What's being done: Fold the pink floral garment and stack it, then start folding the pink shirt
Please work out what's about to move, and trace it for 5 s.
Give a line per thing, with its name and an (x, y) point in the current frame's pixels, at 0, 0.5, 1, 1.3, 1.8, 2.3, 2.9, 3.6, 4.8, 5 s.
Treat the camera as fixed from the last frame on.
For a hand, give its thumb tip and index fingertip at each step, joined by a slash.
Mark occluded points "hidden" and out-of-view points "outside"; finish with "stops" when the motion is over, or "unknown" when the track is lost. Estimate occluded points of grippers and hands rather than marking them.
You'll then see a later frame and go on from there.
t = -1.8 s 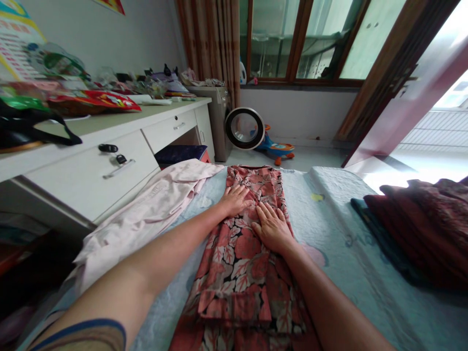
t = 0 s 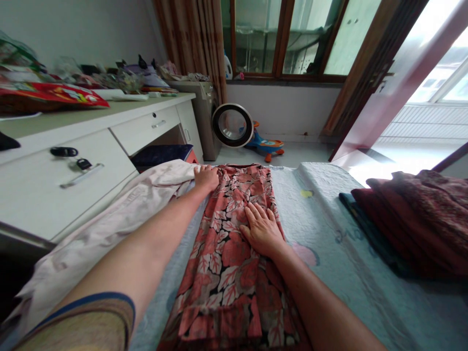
pink floral garment: (234, 252) (241, 258) stops
left hand: (219, 175)/(219, 173) (239, 194)/(242, 189) (245, 207)/(241, 192) (241, 190)/(236, 179) (242, 207)/(242, 199) (246, 215)/(242, 200) (253, 287)/(245, 250) outside/(269, 307) outside/(269, 345) outside/(271, 343)
right hand: (240, 226)/(243, 208) (241, 226)/(244, 207) (241, 226)/(246, 208) (241, 226)/(246, 208) (241, 226)/(246, 208) (249, 220)/(252, 206) (247, 221)/(247, 209) (246, 241)/(239, 226) (242, 253)/(244, 228) (242, 243)/(245, 220)

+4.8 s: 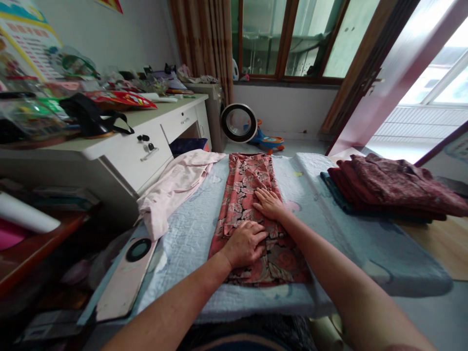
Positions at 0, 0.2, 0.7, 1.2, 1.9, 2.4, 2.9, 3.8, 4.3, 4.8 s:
right hand: (253, 204)/(253, 192) (253, 200)/(254, 188) (256, 190)/(256, 181) (250, 209)/(250, 195) (253, 190)/(256, 180) (251, 208)/(249, 196) (253, 192)/(255, 183) (265, 204)/(264, 191) (274, 218)/(274, 207) (275, 237)/(271, 222)

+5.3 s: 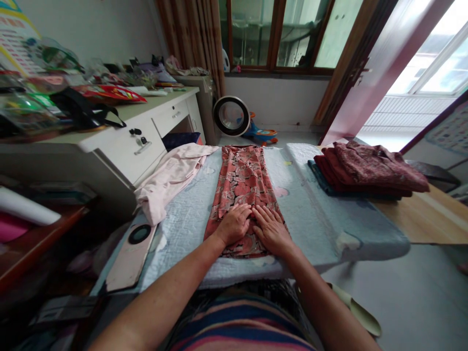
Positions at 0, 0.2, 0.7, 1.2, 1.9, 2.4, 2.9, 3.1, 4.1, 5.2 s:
left hand: (249, 220)/(255, 212) (247, 218)/(253, 209) (229, 231)/(226, 211) (238, 226)/(240, 211) (246, 233)/(245, 213) (248, 235)/(247, 214) (259, 239)/(261, 223) (259, 240)/(262, 224) (259, 242)/(264, 232) (227, 231)/(224, 213)
right hand: (253, 226)/(251, 210) (253, 227)/(250, 211) (254, 227)/(251, 212) (254, 227)/(251, 212) (255, 235)/(256, 213) (260, 227)/(257, 214) (262, 228)/(265, 211) (263, 229)/(269, 211) (274, 241)/(271, 223) (258, 227)/(250, 215)

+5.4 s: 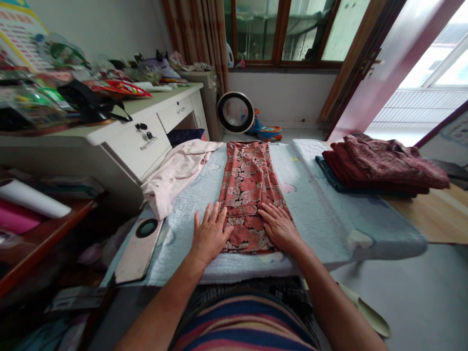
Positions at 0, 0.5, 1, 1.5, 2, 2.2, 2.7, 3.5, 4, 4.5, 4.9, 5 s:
left hand: (231, 225)/(228, 209) (241, 241)/(248, 238) (245, 248)/(254, 239) (243, 217)/(249, 210) (245, 214)/(246, 199) (246, 212)/(247, 199) (248, 191)/(246, 180) (264, 205)/(264, 199) (264, 206)/(262, 198) (256, 197)/(253, 186) (251, 191)/(249, 183) (244, 186)/(243, 179)
right hand: (265, 223)/(257, 211) (265, 223)/(257, 211) (265, 224)/(257, 211) (262, 220)/(255, 210) (254, 216)/(251, 200) (260, 207)/(255, 200) (250, 190)/(249, 180) (261, 183)/(252, 182) (259, 187)/(251, 177) (258, 179)/(255, 171) (259, 177)/(259, 168) (260, 177)/(259, 170)

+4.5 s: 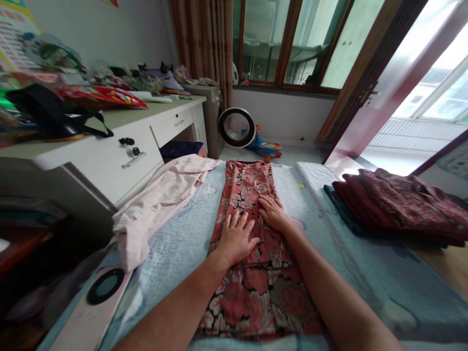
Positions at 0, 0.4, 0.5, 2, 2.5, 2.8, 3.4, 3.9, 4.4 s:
left hand: (259, 237)/(255, 221) (253, 228)/(250, 216) (245, 221)/(244, 211) (246, 230)/(245, 229) (247, 349)/(248, 326) (244, 337)/(247, 323) (247, 316)/(252, 311) (250, 345)/(259, 316) (251, 331)/(261, 318)
right hand: (260, 210)/(257, 198) (262, 208)/(262, 196) (263, 208)/(262, 198) (280, 266)/(267, 256) (286, 332)/(286, 323) (287, 330)/(280, 321) (282, 308)/(278, 309) (279, 304)/(278, 307) (288, 322)/(278, 308)

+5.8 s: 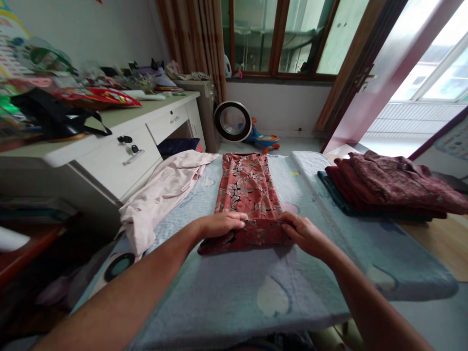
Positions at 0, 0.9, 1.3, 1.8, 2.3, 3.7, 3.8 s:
pink floral garment: (247, 205) (248, 191) (248, 188) stops
right hand: (283, 225)/(278, 226) (268, 187)/(266, 189) (269, 178)/(266, 179) (255, 193)/(251, 186) (245, 214)/(244, 198) (255, 184)/(253, 179) (254, 183)/(252, 180)

